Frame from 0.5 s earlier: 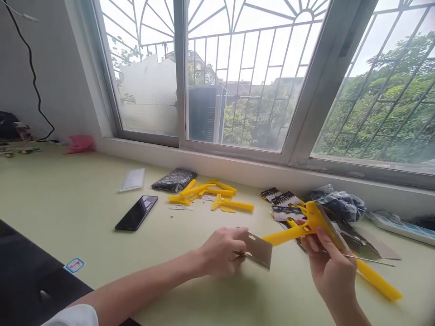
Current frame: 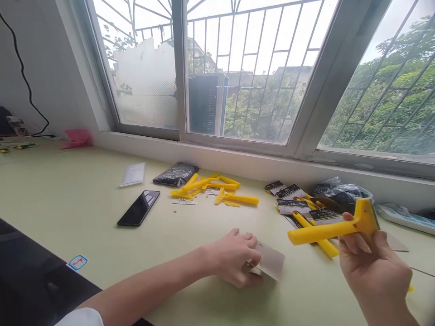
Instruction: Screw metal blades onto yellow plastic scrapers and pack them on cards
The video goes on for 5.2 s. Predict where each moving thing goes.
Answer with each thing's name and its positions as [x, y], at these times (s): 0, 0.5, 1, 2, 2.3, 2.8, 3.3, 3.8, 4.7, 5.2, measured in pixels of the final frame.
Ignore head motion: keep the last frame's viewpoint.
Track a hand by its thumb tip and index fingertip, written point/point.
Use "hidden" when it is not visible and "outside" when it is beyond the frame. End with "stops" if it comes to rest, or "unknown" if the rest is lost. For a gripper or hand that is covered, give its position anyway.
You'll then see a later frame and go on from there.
yellow plastic scraper: [336, 230] [290, 241] [277, 243] [257, 256] [250, 223] [234, 208] [244, 222] [247, 229] [225, 245] [257, 239]
small thin screwdriver: [411, 269] [353, 250] [321, 237] [321, 230] [296, 200] [277, 197] [261, 194] [263, 199] hidden hidden
black and white packaging card: [268, 260] [270, 263] [265, 261] [263, 229] [247, 215] [236, 204] [245, 220] [249, 224] [240, 214] [267, 214]
left hand: [259, 283]/[250, 270] [264, 272]/[250, 256] [261, 270]/[251, 256] [262, 244]/[268, 248] [258, 233]/[256, 237] [236, 214]/[234, 229] [251, 233]/[248, 234] [258, 239]/[248, 236] [240, 211]/[237, 227] [245, 226]/[243, 240]
right hand: [373, 226]/[366, 232] [320, 224]/[311, 225] [297, 227]/[290, 228] [284, 226]/[280, 223] [264, 206]/[262, 203] unknown

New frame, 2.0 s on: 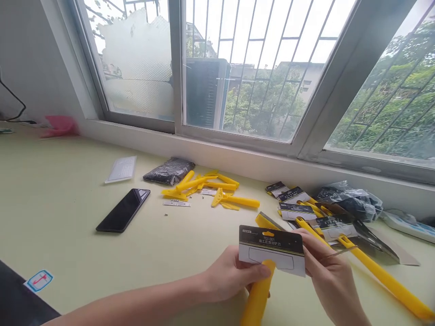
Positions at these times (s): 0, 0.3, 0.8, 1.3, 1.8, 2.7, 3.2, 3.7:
yellow plastic scraper: [262, 279] [255, 238] [234, 217] [247, 237] [250, 247] [222, 260] [260, 253] [300, 246]
small thin screwdriver: [341, 251] [314, 214] [290, 208] [269, 203] [271, 209] hidden hidden hidden
black and white packaging card: [272, 250] [253, 231] [237, 214] [250, 240] [255, 247] [242, 224] [270, 225] [300, 225]
left hand: [270, 267]/[274, 267] [265, 253]/[260, 255] [237, 227]/[234, 242] [256, 251]/[252, 251] [266, 262]/[251, 254] [241, 220]/[236, 237] [247, 238]/[243, 253] [221, 219]/[220, 219]
right hand: [294, 243]/[288, 236] [273, 219]/[269, 214] unknown

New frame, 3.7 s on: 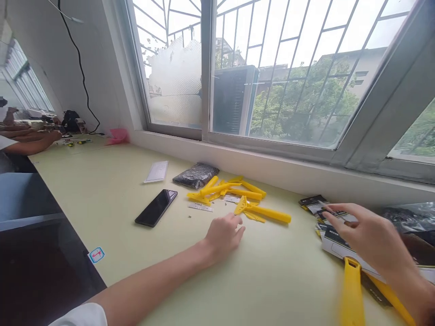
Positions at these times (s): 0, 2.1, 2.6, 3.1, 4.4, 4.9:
small thin screwdriver: hidden [280, 274] [283, 280] [287, 288] [292, 307] [290, 306]
yellow plastic scraper: [260, 211] [275, 269] [283, 274] [275, 277] [276, 281] [277, 282]
yellow plastic clamp plate: [255, 217] hidden [262, 222] [249, 231] [260, 246] [259, 246]
left hand: [244, 228]/[242, 228] [257, 219]/[255, 210] [267, 216]/[262, 218] [248, 228]/[239, 212] [255, 250]/[256, 246] [252, 248]/[252, 247]

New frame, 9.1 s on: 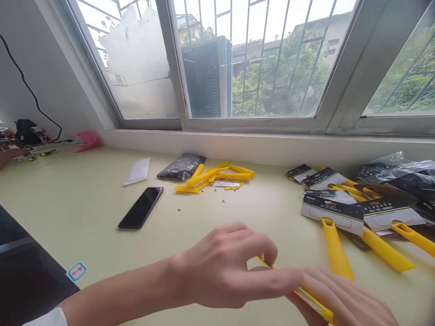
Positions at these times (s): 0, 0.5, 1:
metal scraper blade: [302, 297] [290, 291] [292, 302]
left hand: [267, 267]/[294, 280] [268, 274]/[278, 279] [274, 286]/[278, 282]

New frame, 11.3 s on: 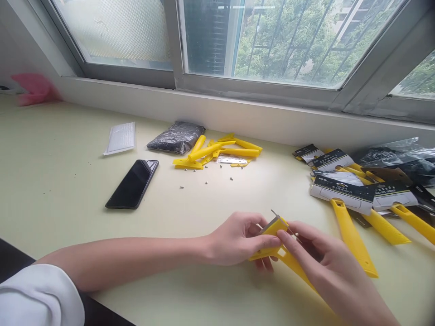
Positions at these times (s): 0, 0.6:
right hand: [278, 234]/[281, 246] [280, 235]/[273, 229]

